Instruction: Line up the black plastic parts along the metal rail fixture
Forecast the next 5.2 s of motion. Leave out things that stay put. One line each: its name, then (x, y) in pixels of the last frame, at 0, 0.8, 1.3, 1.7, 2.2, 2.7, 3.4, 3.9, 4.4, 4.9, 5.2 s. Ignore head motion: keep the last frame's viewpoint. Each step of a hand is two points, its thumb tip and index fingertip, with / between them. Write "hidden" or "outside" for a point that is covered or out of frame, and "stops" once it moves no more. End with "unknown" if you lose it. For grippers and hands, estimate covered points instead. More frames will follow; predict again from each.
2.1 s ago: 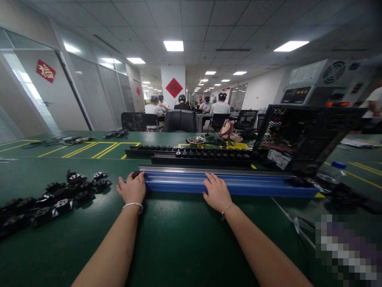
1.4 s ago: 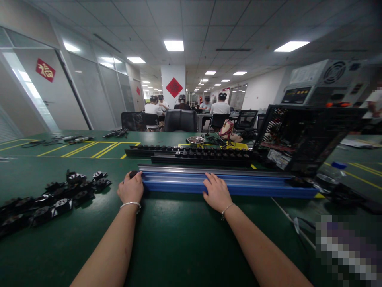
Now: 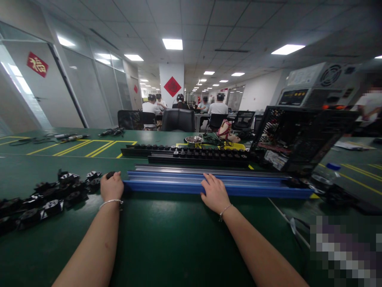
black plastic part: (111, 178) (91, 186) (86, 188) stops
black plastic part: (292, 183) (292, 183) (292, 183) (292, 183) (292, 182) (291, 184) (285, 184) (279, 183) (271, 182) (266, 180) (264, 180)
right hand: (203, 193)/(201, 185) (203, 193)/(201, 185) (203, 185)/(203, 183) (264, 182)/(286, 177) (273, 184)/(298, 183) (275, 183)/(303, 184) (277, 182)/(285, 184) (273, 182)/(280, 182) (266, 182)/(271, 182) (260, 180)/(267, 183) (257, 181)/(265, 183)

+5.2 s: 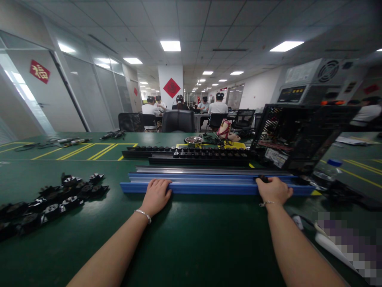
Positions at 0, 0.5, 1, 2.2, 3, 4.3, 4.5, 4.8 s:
black plastic part: (264, 179) (260, 179) (257, 179) (249, 179) (244, 179) (238, 179) stops
right hand: (258, 179)/(266, 182) (254, 179)/(261, 182) (252, 178)/(259, 182) (243, 178)/(251, 182) (238, 178)/(248, 183) (232, 178)/(242, 183) stops

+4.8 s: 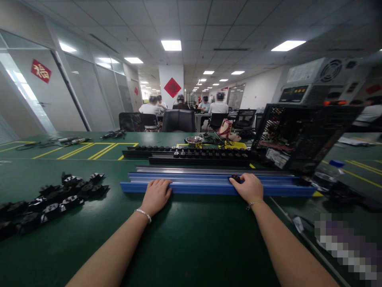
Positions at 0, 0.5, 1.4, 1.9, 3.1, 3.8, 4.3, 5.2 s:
black plastic part: (237, 179) (235, 178) (229, 178) (225, 178) (217, 178) (211, 179) (209, 178) (204, 179)
right hand: (231, 179)/(241, 183) (230, 179)/(240, 183) (224, 179)/(233, 184) (220, 179)/(230, 184) (215, 179)/(222, 183) (214, 182)/(216, 184) (213, 183)/(213, 182) (210, 186)/(207, 182)

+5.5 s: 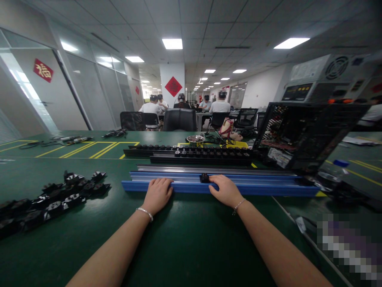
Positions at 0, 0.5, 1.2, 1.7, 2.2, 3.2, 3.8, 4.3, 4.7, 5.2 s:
black plastic part: (204, 178) (202, 178) (199, 177) (198, 177) (196, 178) (191, 177) (186, 177) (182, 177) (181, 176) (178, 177)
left hand: (172, 187)/(174, 182) (172, 187)/(174, 183) (172, 187)/(174, 183) (173, 188)/(174, 183) (174, 189)/(174, 181) (182, 196)/(188, 178) (182, 196)/(189, 178) (182, 196)/(189, 178) (182, 195)/(187, 179) (182, 193)/(184, 180)
right hand: (210, 186)/(208, 181) (209, 187)/(206, 180) (206, 190)/(202, 180) (205, 192)/(200, 180) (203, 192)/(200, 180) (198, 190)/(194, 180) (197, 189)/(191, 179) (197, 190)/(189, 180) (195, 191)/(191, 180) (196, 191)/(192, 183)

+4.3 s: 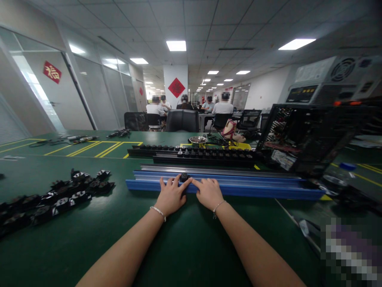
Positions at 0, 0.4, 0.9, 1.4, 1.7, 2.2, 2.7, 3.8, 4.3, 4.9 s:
black plastic part: (184, 177) (183, 177) (181, 177) (179, 177) (177, 176) (176, 176) (174, 176) (167, 176) (164, 176) (162, 176)
left hand: (184, 196)/(191, 179) (185, 195)/(189, 180) (184, 193)/(186, 180) (184, 193)/(186, 179) (183, 190)/(184, 178) (182, 189)/(182, 178) (180, 188)/(180, 178) (176, 183)/(174, 177) (172, 181)/(171, 177) (170, 180)/(169, 177)

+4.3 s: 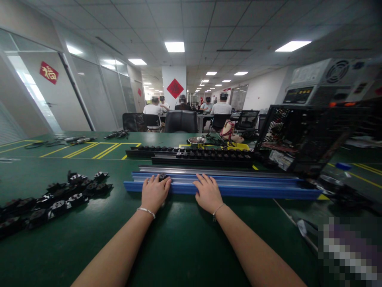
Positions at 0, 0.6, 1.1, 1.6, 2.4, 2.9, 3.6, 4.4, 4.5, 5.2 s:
black plastic part: (163, 177) (161, 177) (158, 176) (155, 177) (150, 176) (148, 176) (144, 175) (140, 175) (139, 175) (136, 175)
left hand: (171, 182)/(170, 178) (168, 181)/(168, 179) (168, 183)/(166, 175) (165, 181)/(162, 176) (158, 178)/(157, 177) (155, 178)/(155, 177) (151, 177)/(151, 178) (147, 176)/(146, 179) (147, 176)/(146, 178) (144, 176)/(143, 177)

